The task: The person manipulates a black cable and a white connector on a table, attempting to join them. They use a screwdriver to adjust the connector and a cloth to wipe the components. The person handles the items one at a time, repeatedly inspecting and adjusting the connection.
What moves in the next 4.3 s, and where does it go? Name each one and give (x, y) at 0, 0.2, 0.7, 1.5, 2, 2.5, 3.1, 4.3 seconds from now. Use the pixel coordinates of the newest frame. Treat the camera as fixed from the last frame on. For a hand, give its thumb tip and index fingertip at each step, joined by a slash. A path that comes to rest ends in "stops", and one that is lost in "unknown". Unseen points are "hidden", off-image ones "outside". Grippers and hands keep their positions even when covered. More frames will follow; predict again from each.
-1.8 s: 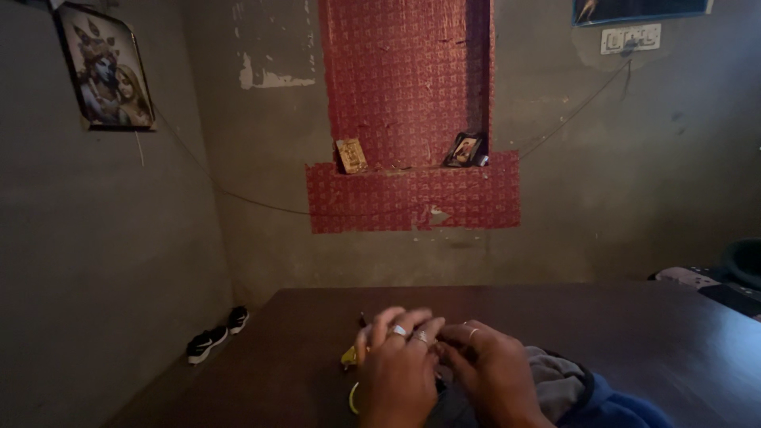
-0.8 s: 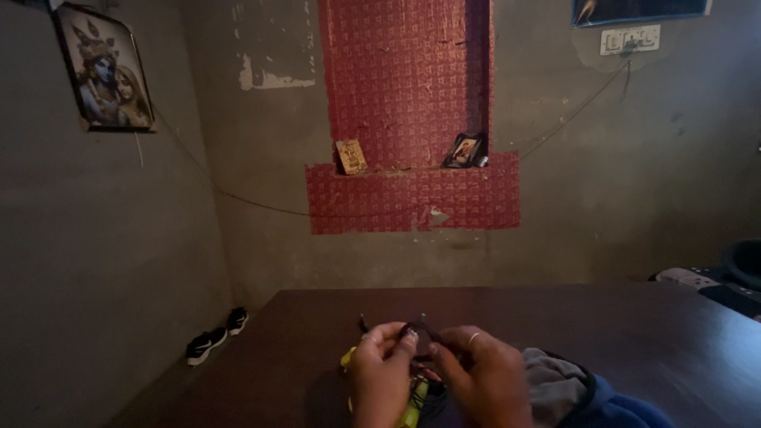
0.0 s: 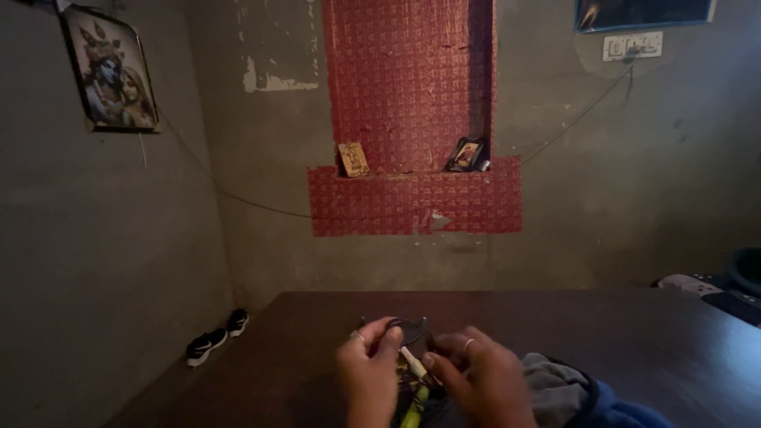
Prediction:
coiled black cable with white connectors: (409, 342) (410, 342) (432, 347) (409, 334) (415, 339) (423, 337) (428, 343) (409, 347)
left hand: (393, 330)/(393, 321) (394, 333)/(395, 326) (420, 357)/(425, 320) (382, 330)/(379, 324) (401, 341)/(406, 339) (411, 342)/(418, 341) (422, 353)/(400, 318) (401, 342)/(400, 332)
right hand: (428, 355)/(436, 340) (428, 353)/(436, 344) (438, 358)/(446, 347) (442, 352)/(451, 347) (438, 353)/(446, 358) (436, 355)/(441, 346) (435, 357)/(443, 351) (435, 354)/(426, 336)

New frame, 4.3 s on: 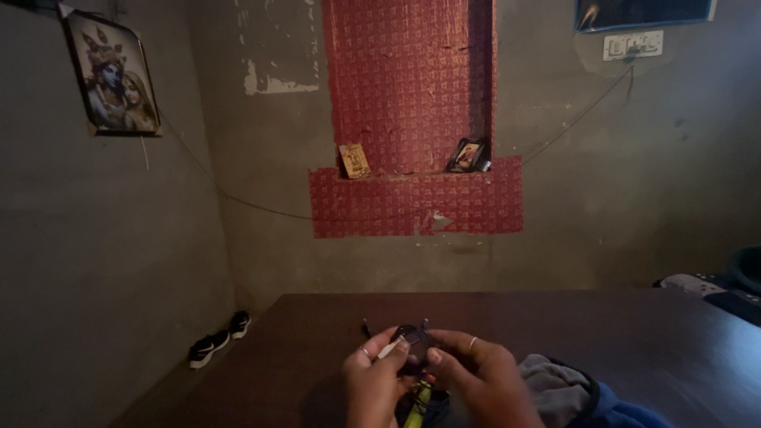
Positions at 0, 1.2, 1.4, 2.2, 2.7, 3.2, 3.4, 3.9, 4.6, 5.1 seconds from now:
coiled black cable with white connectors: (410, 347) (431, 358) (424, 356) (421, 355) (428, 360) (425, 350) (426, 353) (438, 360) (423, 353) (424, 347)
left hand: (402, 343)/(401, 332) (415, 354)/(430, 339) (415, 353)/(422, 334) (410, 352)/(399, 320) (418, 357)/(419, 341) (417, 350)/(416, 343) (425, 357)/(415, 330) (432, 365)/(432, 335) (409, 343)/(406, 334) (409, 353)/(402, 324)
right hand: (436, 355)/(427, 337) (436, 368)/(439, 355) (438, 355)/(435, 344) (438, 352)/(438, 349) (449, 340)/(440, 354) (437, 351)/(439, 331) (442, 350)/(445, 335) (440, 366)/(439, 340) (439, 352)/(446, 326) (442, 351)/(444, 327)

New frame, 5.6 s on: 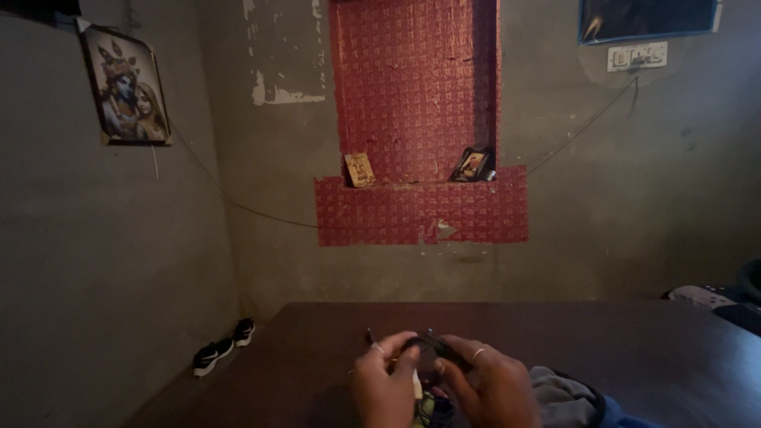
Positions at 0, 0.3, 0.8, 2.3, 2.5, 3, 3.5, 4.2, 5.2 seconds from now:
coiled black cable with white connectors: (426, 358) (426, 356) (431, 364) (440, 366) (434, 362) (420, 357) (426, 356) (440, 364) (455, 360)
left hand: (411, 352)/(409, 339) (414, 351)/(413, 343) (422, 360)/(421, 339) (433, 358)/(434, 345) (422, 366)/(421, 363) (409, 353)/(409, 350) (417, 356)/(420, 349) (433, 363)/(436, 355) (453, 366)/(445, 361)
right hand: (438, 361)/(444, 333) (442, 355)/(448, 336) (447, 361)/(446, 339) (458, 357)/(457, 351) (452, 359)/(458, 356) (456, 357)/(460, 360) (435, 367)/(441, 365) (451, 369)/(448, 352) (450, 362)/(462, 344)

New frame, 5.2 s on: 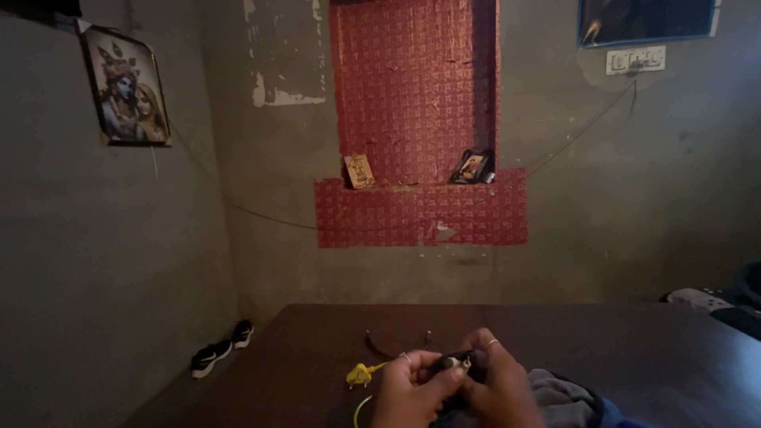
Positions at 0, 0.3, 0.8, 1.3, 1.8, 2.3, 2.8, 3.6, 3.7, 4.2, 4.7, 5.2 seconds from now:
coiled black cable with white connectors: (459, 366) (438, 365) (434, 367) (431, 371) (431, 369) (432, 374) (445, 395) (442, 374) (440, 375) (435, 373) (428, 363) (422, 366)
left hand: (457, 373)/(449, 367) (432, 360)/(426, 361) (420, 351)/(429, 354) (426, 356)/(426, 358) (423, 347)/(432, 355) (417, 347)/(427, 376) (447, 365)/(446, 389) (437, 360)/(448, 360) (438, 373)/(442, 364) (427, 359)/(423, 365) (418, 349)/(422, 353) (414, 354)/(415, 356)
right hand: (454, 368)/(467, 350) (449, 362)/(450, 352) (458, 369)/(443, 360) (460, 367)/(454, 369) (459, 364)/(449, 364) (462, 362)/(464, 358) (460, 357)/(457, 343) (462, 359)/(460, 329) (463, 359)/(462, 330) (453, 361)/(463, 336) (455, 359)/(454, 329) (448, 375)/(440, 344)

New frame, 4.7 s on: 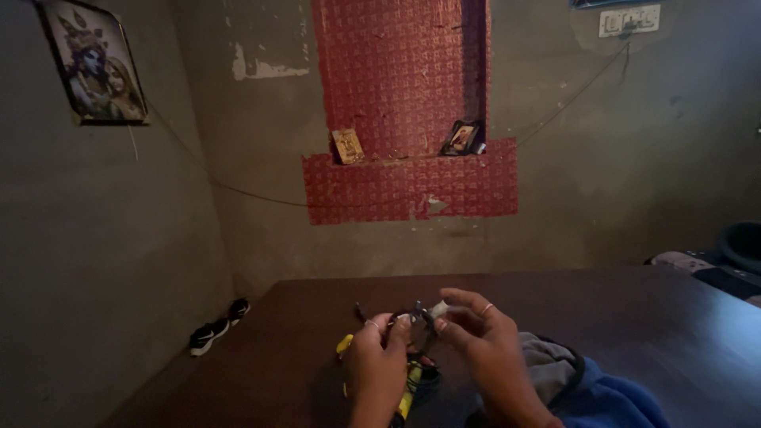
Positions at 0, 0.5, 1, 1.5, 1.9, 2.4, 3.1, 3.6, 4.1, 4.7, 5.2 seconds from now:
coiled black cable with white connectors: (415, 331) (409, 334) (411, 329) (432, 333) (431, 324) (436, 325) (431, 332) (425, 336) (441, 338) (401, 353) (402, 344)
blue and grey cloth: (574, 385) (574, 385) (574, 385) (574, 385) (574, 385) (574, 385) (574, 385) (574, 385) (574, 385) (574, 385) (555, 412)
left hand: (405, 318)/(409, 322) (401, 323)/(402, 325) (399, 321)/(401, 319) (426, 326)/(424, 315) (419, 323)/(420, 311) (423, 320)/(426, 310) (429, 331)/(428, 313) (420, 332)/(420, 321) (442, 343)/(443, 321) (396, 326)/(412, 327) (413, 342)/(414, 321)
right hand: (442, 326)/(442, 297) (435, 342)/(426, 312) (445, 310)/(431, 297) (440, 322)/(433, 322) (438, 326)/(433, 313) (440, 322)/(437, 311) (438, 323)/(441, 318) (434, 342)/(439, 325) (449, 331)/(460, 316) (445, 371)/(465, 309) (517, 355)/(516, 345)

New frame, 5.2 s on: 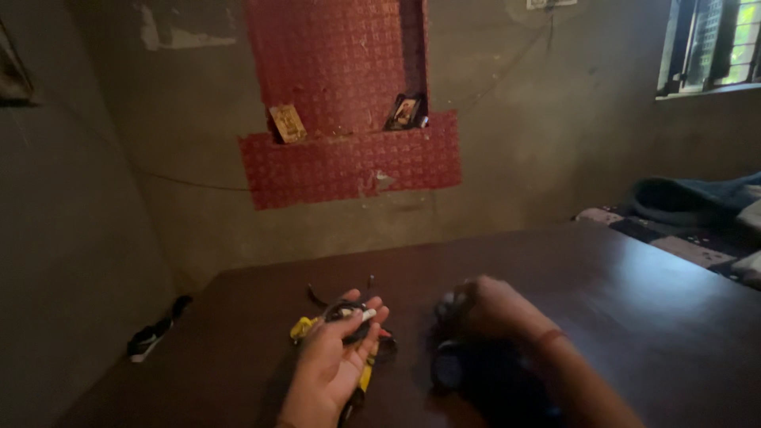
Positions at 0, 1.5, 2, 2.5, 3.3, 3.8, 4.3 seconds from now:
blue and grey cloth: (487, 363) (400, 326) (365, 322) (387, 316) (407, 311) (403, 314) (371, 320)
left hand: (357, 317)/(357, 297) (369, 304)/(371, 296) (355, 318)/(354, 298) (350, 310)/(349, 290) (354, 309)/(347, 293) (353, 320)/(340, 300) (367, 323)/(364, 302)
right hand: (458, 316)/(457, 307) (411, 275)/(418, 258) (363, 313)/(380, 263) (402, 268)/(396, 261) (423, 261)/(408, 261) (415, 268)/(407, 264) (361, 321)/(372, 263)

